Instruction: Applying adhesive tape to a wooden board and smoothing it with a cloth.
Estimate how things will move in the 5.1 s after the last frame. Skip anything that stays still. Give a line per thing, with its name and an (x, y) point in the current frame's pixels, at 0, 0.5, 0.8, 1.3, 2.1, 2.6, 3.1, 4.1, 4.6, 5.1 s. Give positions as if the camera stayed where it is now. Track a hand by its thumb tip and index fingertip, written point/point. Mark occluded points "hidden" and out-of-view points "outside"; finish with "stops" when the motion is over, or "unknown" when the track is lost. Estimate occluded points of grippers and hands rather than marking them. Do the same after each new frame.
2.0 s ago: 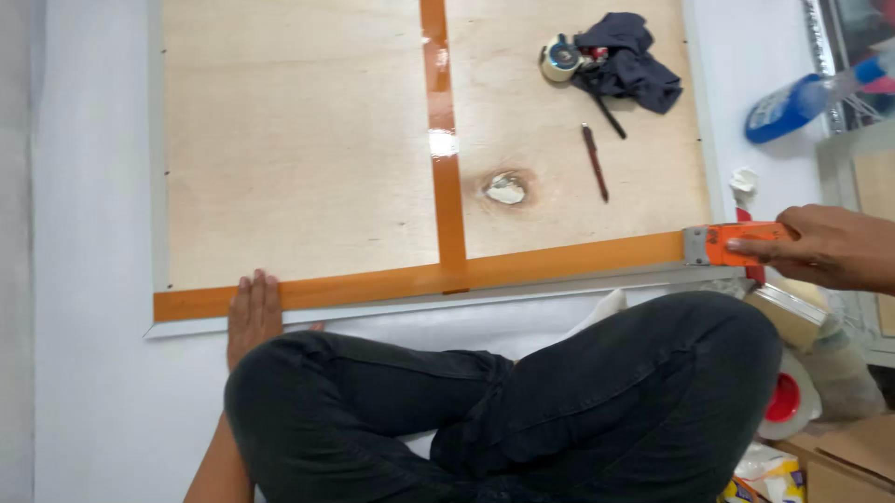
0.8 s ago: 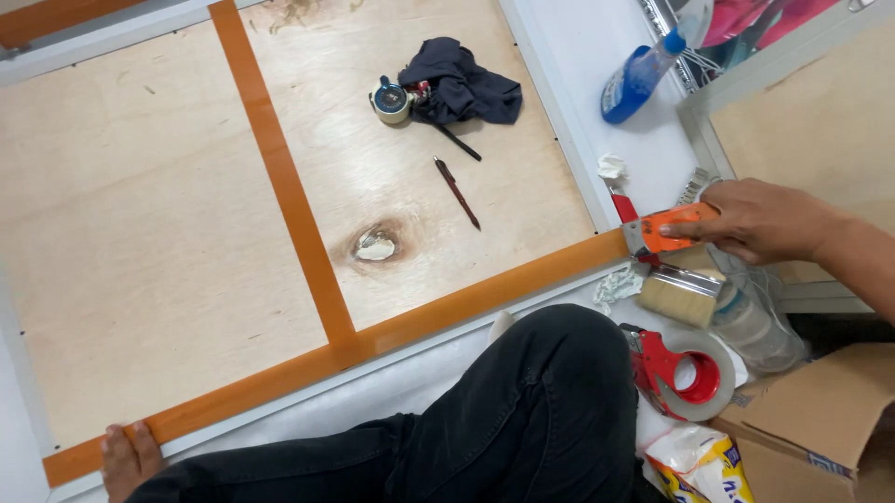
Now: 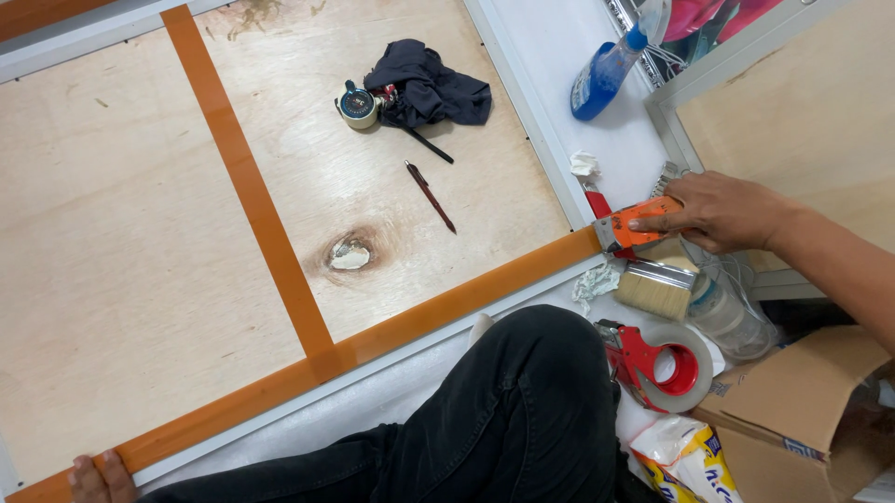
orange tape dispenser with brown tape: (640, 225) (638, 224) (639, 224) (638, 226) (624, 218) (633, 220) (627, 216) (620, 219) (613, 223) (610, 182)
left hand: (131, 464)/(110, 451) (132, 458)/(113, 449) (102, 458)/(84, 448) (130, 461)/(117, 448) (472, 318)/(428, 275) (586, 265)/(580, 216) (586, 277)/(597, 231) (588, 291)/(596, 230) (592, 285)/(583, 219) (591, 287)/(573, 215)
right hand: (687, 227)/(635, 223) (683, 226)/(632, 224) (681, 225)/(633, 223) (679, 226)/(632, 225) (661, 222)/(614, 218) (671, 228)/(626, 221) (672, 219)/(620, 219) (666, 218)/(613, 219) (637, 225)/(605, 220) (615, 181)/(597, 157)

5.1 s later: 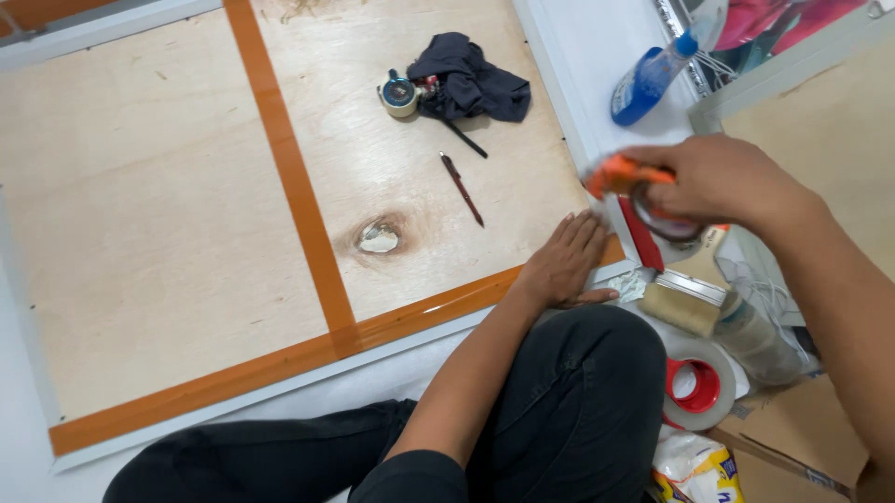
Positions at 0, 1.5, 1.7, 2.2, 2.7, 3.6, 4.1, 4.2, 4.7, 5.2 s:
orange tape dispenser with brown tape: (646, 191) (410, 229) stops
dark navy cloth: (467, 80) (467, 80) (467, 80) (467, 80) (467, 80) (467, 80) (461, 74) (460, 71) (520, 173) (446, 320)
left hand: (619, 300)/(605, 225) (499, 341)/(493, 292) (496, 340)/(493, 294) (456, 337)/(442, 294) (372, 361)/(337, 333) (314, 338)/(294, 338) (299, 328)/(272, 308) (301, 326)/(275, 305) (368, 278)/(383, 230) (447, 283)/(440, 276)
right hand: (652, 191)/(635, 166) (558, 277)/(606, 227) (586, 266)/(627, 220) (563, 267)/(586, 236) (591, 278)/(614, 241) (458, 130)/(480, 66) (459, 117)/(460, 113) (481, 92)/(474, 98) (615, 168)/(587, 161) (553, 182)/(543, 168)

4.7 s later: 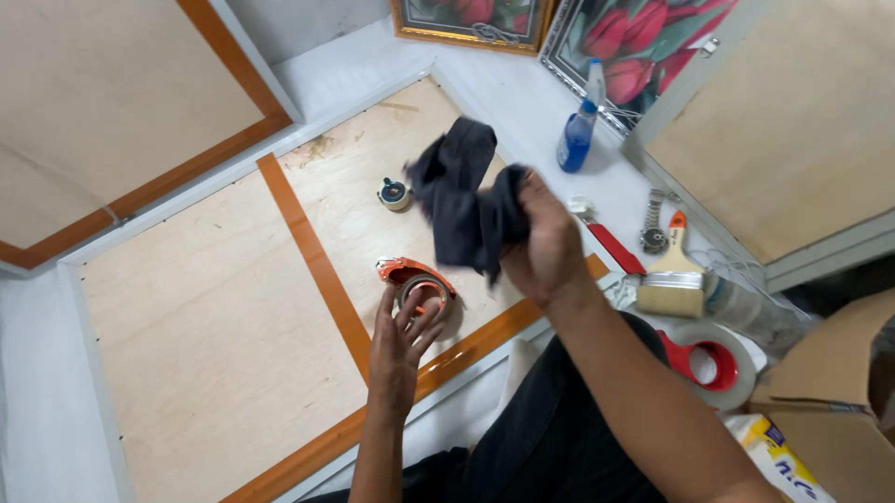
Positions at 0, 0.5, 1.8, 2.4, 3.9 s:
dark navy cloth: (467, 200) (460, 349) (590, 266) (480, 332) outside
left hand: (385, 314)/(393, 286) (453, 317)/(446, 314) (614, 292)/(619, 264) (490, 371)/(504, 347) outside
right hand: (522, 178)/(503, 178) (497, 206)/(491, 202) (496, 208)/(488, 212) (492, 204)/(481, 208) outside

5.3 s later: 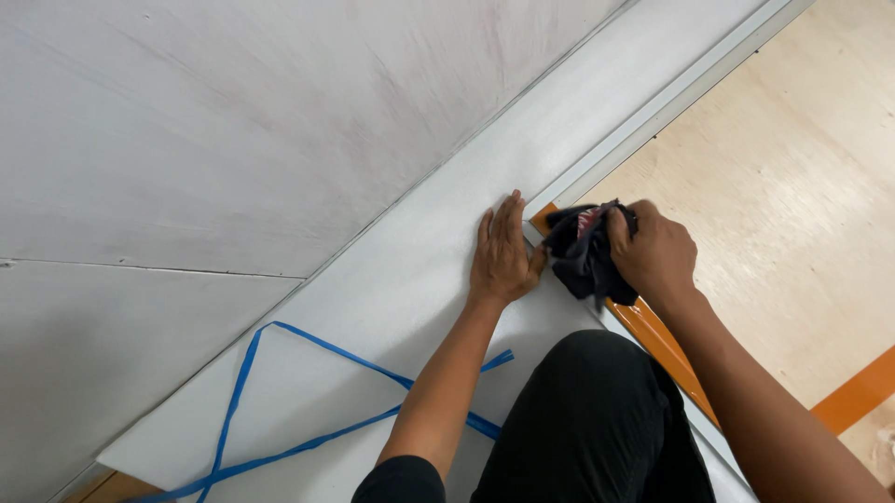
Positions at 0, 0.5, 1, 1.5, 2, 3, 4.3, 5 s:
dark navy cloth: (587, 251) (571, 248) (561, 240) (627, 316) (782, 502) outside (744, 455) outside
left hand: (537, 249)/(521, 199) (533, 249)/(519, 207) (525, 249)/(522, 208) (541, 248)/(545, 217) (544, 264)/(540, 230) (571, 272)/(573, 241) (566, 271)/(568, 240) (574, 273)/(582, 244)
right hand: (610, 215)/(627, 219) (554, 231)/(548, 217) (549, 221)/(538, 211) (618, 318)/(604, 301) (782, 497)/(771, 461) outside (711, 429)/(704, 415) outside

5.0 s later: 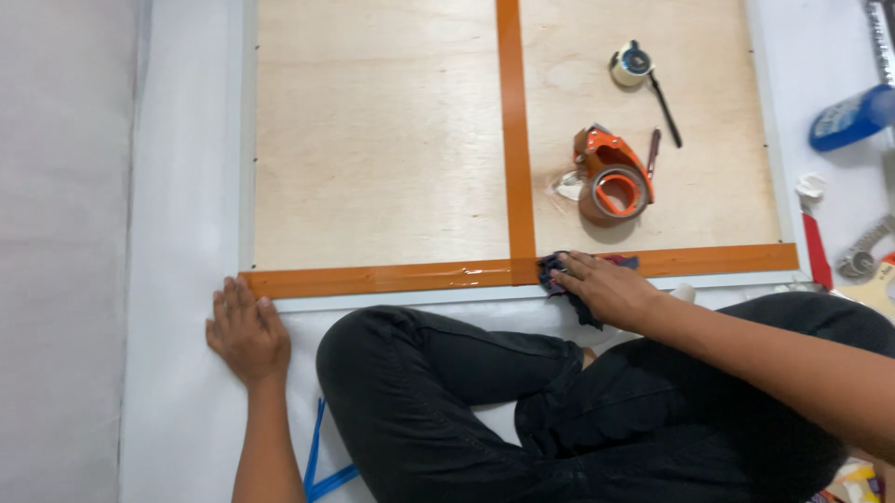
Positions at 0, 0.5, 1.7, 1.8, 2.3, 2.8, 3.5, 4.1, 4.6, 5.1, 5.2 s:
dark navy cloth: (576, 282) (748, 260) (735, 269) (765, 260) (650, 245) (368, 270) (372, 281) (460, 264) (611, 271) (760, 255) (759, 259)
left hand: (265, 301)/(244, 278) (258, 284)/(245, 277) (446, 223)/(390, 196) (439, 228)/(383, 202) (286, 233)/(213, 230) (230, 285)/(210, 284) (226, 290)/(216, 284) (224, 290)/(196, 277) (228, 280)/(201, 264) (325, 235)/(281, 218) (445, 236)/(406, 211)
right hand: (588, 289)/(555, 272) (791, 252)/(763, 242) (738, 311)/(737, 272) (771, 288)/(772, 257) (667, 197)/(656, 197) (403, 283)/(377, 270) (413, 278)/(383, 274) (472, 291)/(444, 263) (659, 273)/(609, 269) (754, 280)/(754, 247) (760, 275)/(756, 250)

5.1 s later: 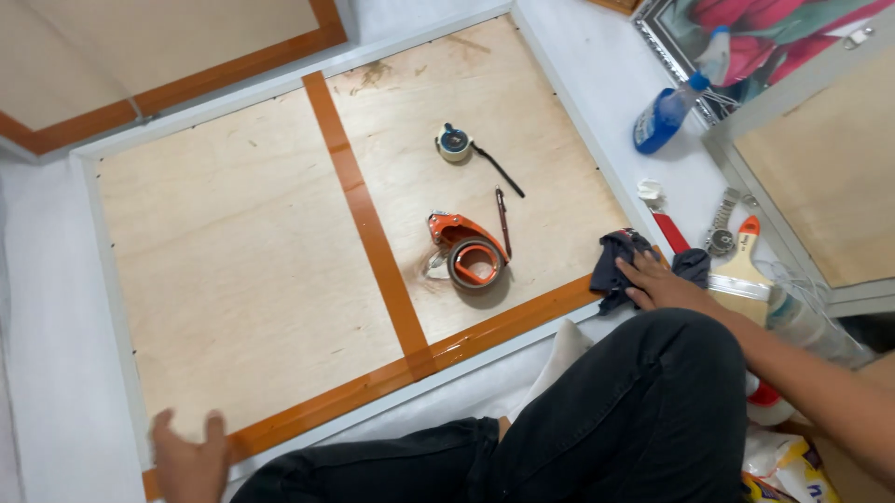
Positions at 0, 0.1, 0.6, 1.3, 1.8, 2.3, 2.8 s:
dark navy cloth: (625, 268) (628, 270) (646, 266) (643, 271) (523, 295) (479, 316) (382, 375)
left hand: (213, 418)/(165, 420) (324, 377)/(286, 363) (470, 380)/(428, 326) (473, 389)/(425, 327) (230, 413)/(167, 417) (181, 492)/outside outside
right hand: (629, 292)/(619, 261) (633, 286)/(624, 262) (629, 285)/(637, 251) (627, 298)/(637, 259) (538, 317)/(523, 310) (478, 323)/(465, 310) (391, 389)/(357, 389)

